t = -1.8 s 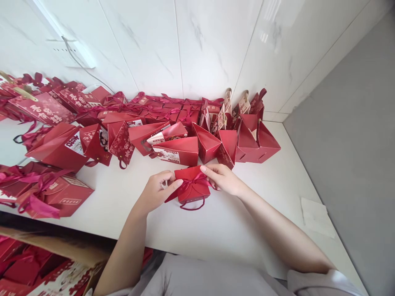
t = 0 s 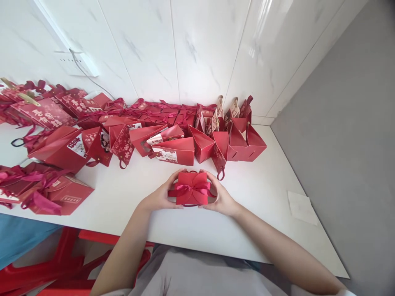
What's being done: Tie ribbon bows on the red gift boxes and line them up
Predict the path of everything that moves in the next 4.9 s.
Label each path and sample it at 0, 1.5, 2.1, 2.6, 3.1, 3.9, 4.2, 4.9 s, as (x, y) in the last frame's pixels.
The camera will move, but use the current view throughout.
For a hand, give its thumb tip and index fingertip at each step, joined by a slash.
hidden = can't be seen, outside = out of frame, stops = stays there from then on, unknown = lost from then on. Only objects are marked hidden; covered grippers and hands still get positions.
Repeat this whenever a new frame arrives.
red gift box with bow and gold emblem: (192, 188) (209, 123) (198, 120) (201, 126) (199, 120) (205, 122) (206, 127) (184, 179)
left hand: (186, 209)/(187, 170) (197, 119)/(191, 112) (190, 113)/(195, 119) (192, 119)/(195, 120) (195, 114)/(196, 115) (191, 117)/(209, 124) (183, 114)/(196, 114) (170, 180)/(178, 139)
right hand: (201, 209)/(203, 171) (216, 124)/(237, 101) (213, 122)/(214, 116) (214, 125)/(215, 118) (204, 133)/(214, 106) (209, 135)/(215, 109) (237, 119)/(235, 113) (194, 195)/(179, 148)

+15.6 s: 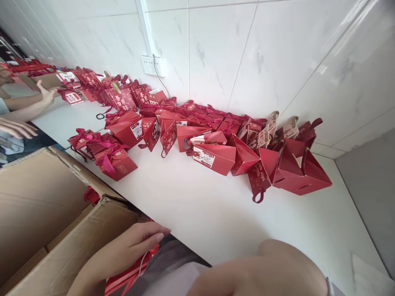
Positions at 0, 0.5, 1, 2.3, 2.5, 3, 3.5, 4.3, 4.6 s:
red gift box with bow and ring handles: hidden hidden hidden (227, 121) (225, 123) (232, 108) (229, 188) (232, 193) (232, 193)
red triangular box with white label: (214, 158) (214, 158) (214, 158) (214, 158) (214, 158) (214, 158) (214, 158) (212, 150) (214, 151)
red triangular box with cream label: (209, 139) (209, 139) (209, 139) (209, 139) (209, 139) (209, 139) (209, 139) (212, 134) (216, 131)
red floral triangular box with loop: (243, 156) (243, 156) (243, 156) (243, 156) (243, 156) (243, 156) (243, 156) (240, 144) (247, 142)
left hand: (165, 235)/(172, 232) (197, 161)/(202, 152) (225, 154)/(227, 146) (202, 132)/(193, 123) (204, 142)/(199, 125) (207, 140)/(203, 127) (219, 135)/(218, 126) (202, 147)/(196, 144) (208, 139)/(199, 142)

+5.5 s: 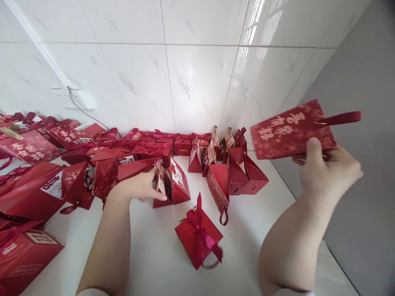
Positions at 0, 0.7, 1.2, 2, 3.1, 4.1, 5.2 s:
red triangular box with white label: (178, 181) (196, 178) (196, 178) hidden (187, 178) (187, 181) (191, 175)
red triangular box with cream label: (161, 183) (180, 159) stops
red floral triangular box with loop: (219, 186) (219, 186) (219, 186) (219, 186) (217, 186) (228, 163) hidden
red triangular box with large pink picture: (238, 177) (238, 177) (238, 177) (238, 175) (238, 201) (264, 223) (264, 223)
red triangular box with pink label: (195, 156) (195, 156) (195, 156) (195, 156) (195, 156) (195, 156) (209, 165)
red triangular box with beige tag: (209, 158) (209, 158) (209, 158) (209, 158) (209, 158) (209, 158) (225, 171)
left hand: (166, 198)/(163, 171) (186, 169)/(177, 168) unknown

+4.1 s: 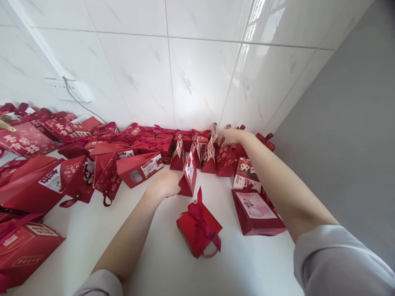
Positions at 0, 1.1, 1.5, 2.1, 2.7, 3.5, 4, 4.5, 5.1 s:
red triangular box with white label: (188, 175) (193, 170) (194, 168) (196, 153) stops
red floral triangular box with loop: (227, 160) hidden hidden (244, 157) stops
red triangular box with cartoon print: (247, 175) (247, 175) (247, 175) (247, 175) (264, 172) (265, 171) (265, 167) (265, 163) (256, 159)
red triangular box with pink label: (196, 150) (211, 160) (214, 157) stops
red triangular box with beige tag: (209, 156) (225, 166) (228, 162) (230, 158) stops
right hand: (225, 144)/(221, 143) (216, 155)/(218, 156) (224, 158)/(226, 154) (275, 188)/(275, 185) (249, 178)/(250, 176) (248, 181)/(241, 182) unknown

